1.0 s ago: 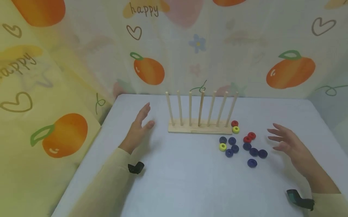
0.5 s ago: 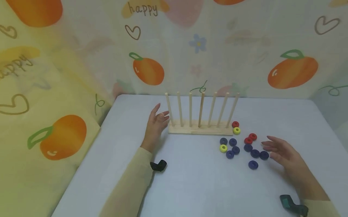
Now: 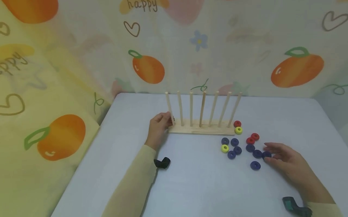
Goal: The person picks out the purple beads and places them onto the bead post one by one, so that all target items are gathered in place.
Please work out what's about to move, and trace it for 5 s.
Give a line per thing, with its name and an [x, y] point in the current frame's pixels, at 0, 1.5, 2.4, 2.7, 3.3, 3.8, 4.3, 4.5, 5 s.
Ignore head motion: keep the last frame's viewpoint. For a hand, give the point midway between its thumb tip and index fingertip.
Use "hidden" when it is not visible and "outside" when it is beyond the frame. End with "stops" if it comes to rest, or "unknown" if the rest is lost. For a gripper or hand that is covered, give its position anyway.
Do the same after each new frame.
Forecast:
purple bead: [266, 156] [257, 148] [236, 117] [226, 110] [205, 100] [196, 90] [193, 92] stops
right hand: [259, 150] [248, 148] [230, 119] [219, 112] [198, 101] [189, 91] [186, 93] stops

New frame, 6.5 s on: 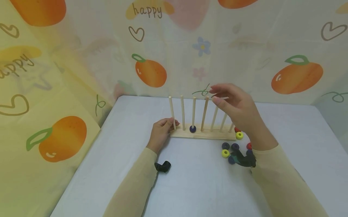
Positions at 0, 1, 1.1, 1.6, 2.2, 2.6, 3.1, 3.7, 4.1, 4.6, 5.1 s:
purple bead: [250, 153] [250, 153] [250, 153] [250, 153] [250, 153] [250, 153] [250, 153] [250, 151] [250, 151] [250, 147] [250, 143]
right hand: [209, 95] [237, 119] [239, 122] [244, 131] [253, 142] [248, 144] [242, 149] [240, 150] [242, 149] [242, 146] [242, 144]

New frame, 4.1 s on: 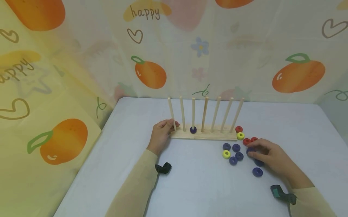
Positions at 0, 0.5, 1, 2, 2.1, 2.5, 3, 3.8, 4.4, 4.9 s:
purple bead: [251, 151] [251, 147] [250, 144] [243, 141] [242, 140] [233, 134] [221, 127] [202, 106] [196, 98] [194, 97]
right hand: [243, 150] [243, 146] [243, 144] [237, 143] [233, 141] [227, 136] [216, 129] [197, 107] [190, 100] [188, 98]

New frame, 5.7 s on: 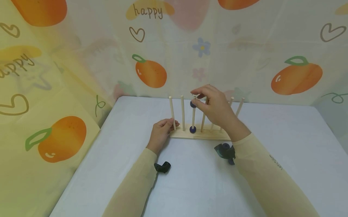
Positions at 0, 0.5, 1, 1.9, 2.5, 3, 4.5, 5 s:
purple bead: [193, 104] [193, 127] stops
right hand: [189, 97] [189, 96] [197, 90] [218, 99] [230, 116] [240, 130] [248, 155] [247, 156]

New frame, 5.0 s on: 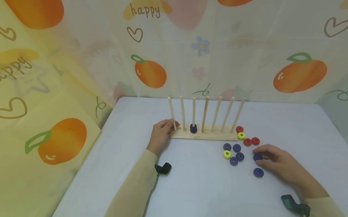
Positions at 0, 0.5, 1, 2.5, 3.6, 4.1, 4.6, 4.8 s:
purple bead: [258, 157] [258, 154] [259, 150] [241, 140] [219, 121] [208, 112] [200, 103] [198, 100]
right hand: [249, 156] [250, 153] [251, 150] [234, 142] [213, 123] [202, 114] [194, 104] [191, 102]

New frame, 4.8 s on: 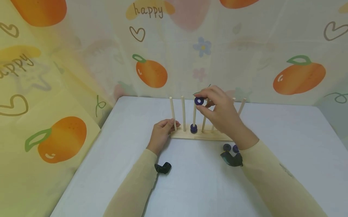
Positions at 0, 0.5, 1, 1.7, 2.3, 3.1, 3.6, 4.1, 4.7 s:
purple bead: [199, 101] [196, 98] [196, 97] [194, 124] stops
right hand: [193, 102] [191, 99] [190, 98] [190, 100] [193, 96] [216, 97] [227, 114] [233, 127] [237, 141]

